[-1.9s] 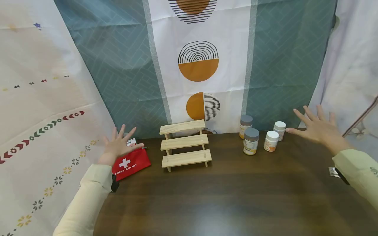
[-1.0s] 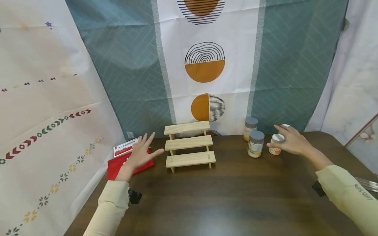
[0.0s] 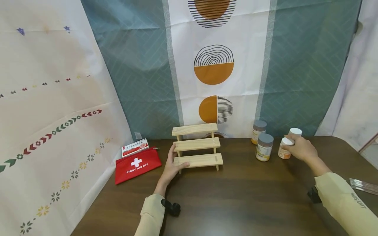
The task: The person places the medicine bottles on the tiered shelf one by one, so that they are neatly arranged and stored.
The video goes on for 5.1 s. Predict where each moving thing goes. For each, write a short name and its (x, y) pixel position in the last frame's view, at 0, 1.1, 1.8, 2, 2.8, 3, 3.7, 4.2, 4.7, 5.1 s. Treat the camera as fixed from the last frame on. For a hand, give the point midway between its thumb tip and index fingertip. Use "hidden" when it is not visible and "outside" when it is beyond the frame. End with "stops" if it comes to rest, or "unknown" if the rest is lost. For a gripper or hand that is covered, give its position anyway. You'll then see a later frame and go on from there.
small white bottle with orange label: (286, 148) (286, 149) (285, 147) (286, 144) (268, 113) (257, 110) (209, 113) (194, 118) (185, 122) (183, 122)
right hand: (282, 141) (283, 143) (283, 141) (283, 137) (267, 105) (255, 102) (206, 107) (191, 112) (180, 115) (178, 116)

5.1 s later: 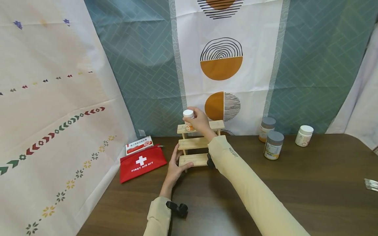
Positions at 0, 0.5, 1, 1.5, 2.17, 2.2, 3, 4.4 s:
right hand: (184, 113) (186, 114) (196, 119) (207, 125) (233, 126) (234, 126) (271, 122) (274, 131)

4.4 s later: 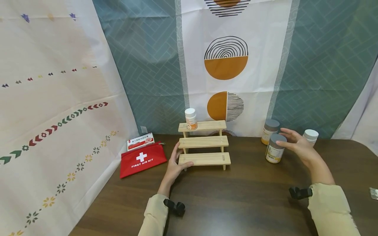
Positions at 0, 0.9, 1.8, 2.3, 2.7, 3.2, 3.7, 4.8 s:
gray-lidded jar with yellow label: (276, 149) (276, 148) (268, 142) (262, 127) (245, 118) (219, 112) (213, 111) (210, 114)
right hand: (277, 134) (275, 138) (267, 129) (262, 114) (246, 105) (218, 100) (210, 99) (207, 104)

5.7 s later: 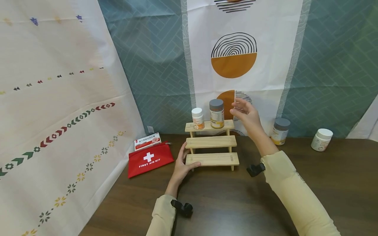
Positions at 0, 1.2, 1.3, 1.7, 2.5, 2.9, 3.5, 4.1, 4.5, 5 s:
right hand: (232, 104) (260, 117) (263, 115) (285, 113) (328, 121) (334, 127) (327, 132) (323, 134) stops

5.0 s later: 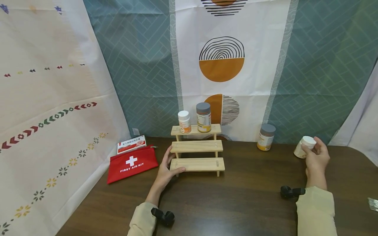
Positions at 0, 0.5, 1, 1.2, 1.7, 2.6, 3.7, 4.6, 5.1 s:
white bottle with pale label: (304, 147) (306, 144) (303, 135) (301, 132) (290, 127) (276, 123) (251, 125) (221, 136) (202, 135)
right hand: (308, 141) (310, 138) (308, 128) (307, 125) (295, 119) (281, 115) (253, 117) (222, 129) (203, 129)

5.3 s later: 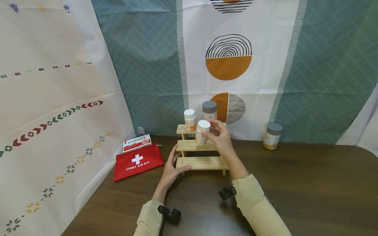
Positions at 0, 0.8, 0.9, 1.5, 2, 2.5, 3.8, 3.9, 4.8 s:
white bottle with pale label: (203, 132) (193, 138) stops
right hand: (203, 126) (193, 132) (192, 133) (191, 132) (191, 133) (196, 127) (253, 110) (259, 111) (277, 123)

